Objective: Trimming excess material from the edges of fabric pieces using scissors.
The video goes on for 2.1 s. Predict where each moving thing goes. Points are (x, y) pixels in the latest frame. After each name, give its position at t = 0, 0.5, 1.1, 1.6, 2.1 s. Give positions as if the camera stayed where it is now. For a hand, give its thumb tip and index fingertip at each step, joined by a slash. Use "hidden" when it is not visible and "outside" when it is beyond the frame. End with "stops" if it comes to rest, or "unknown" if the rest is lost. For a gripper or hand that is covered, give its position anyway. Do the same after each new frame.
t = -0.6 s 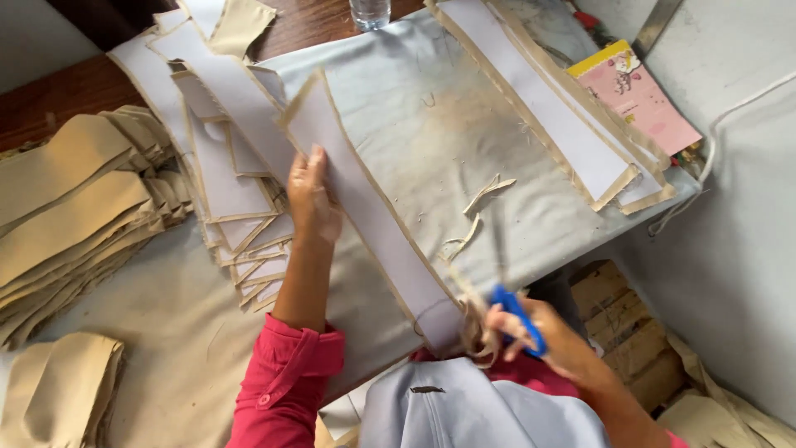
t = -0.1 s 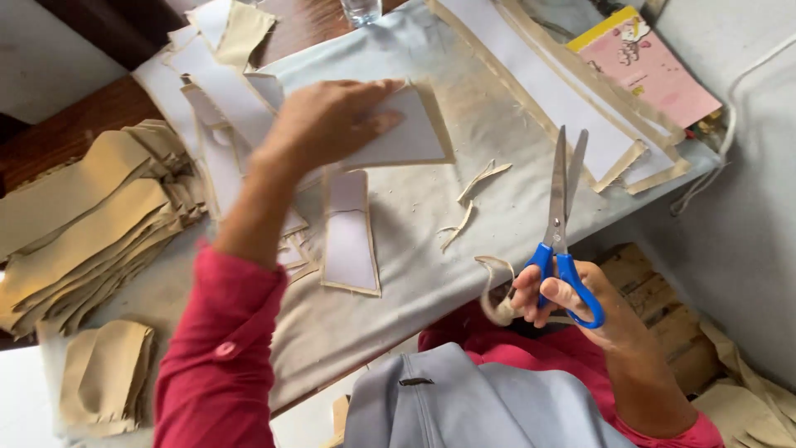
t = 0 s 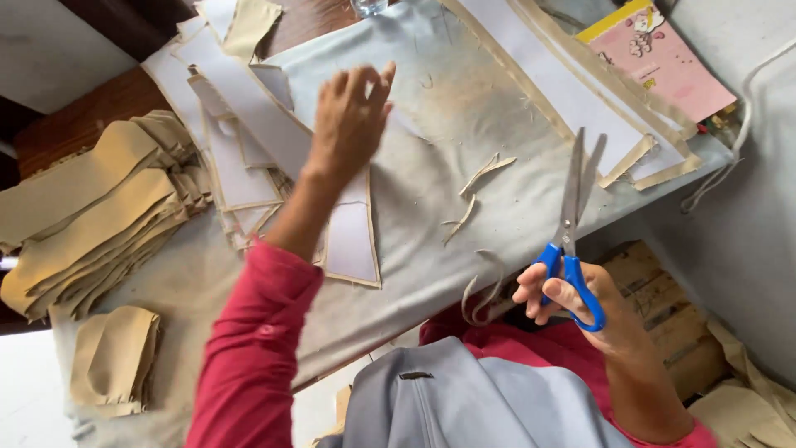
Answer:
blue-handled scissors: (567, 236) (625, 260) (634, 282) (534, 231) (494, 230)
long white fabric piece with beige edges: (348, 168) (366, 146) (362, 136) (397, 207) (376, 224)
short beige fabric scrap: (460, 220) (515, 308) hidden hidden hidden
left hand: (395, 118)/(402, 81) (493, 278)/(504, 282) (376, 46)/(386, 73) (449, 241)/(396, 220) (433, 239)/(446, 235)
right hand: (548, 285)/(524, 283) (601, 299)/(574, 300) (604, 311)/(585, 319) (501, 266)/(499, 276) (479, 279)/(489, 273)

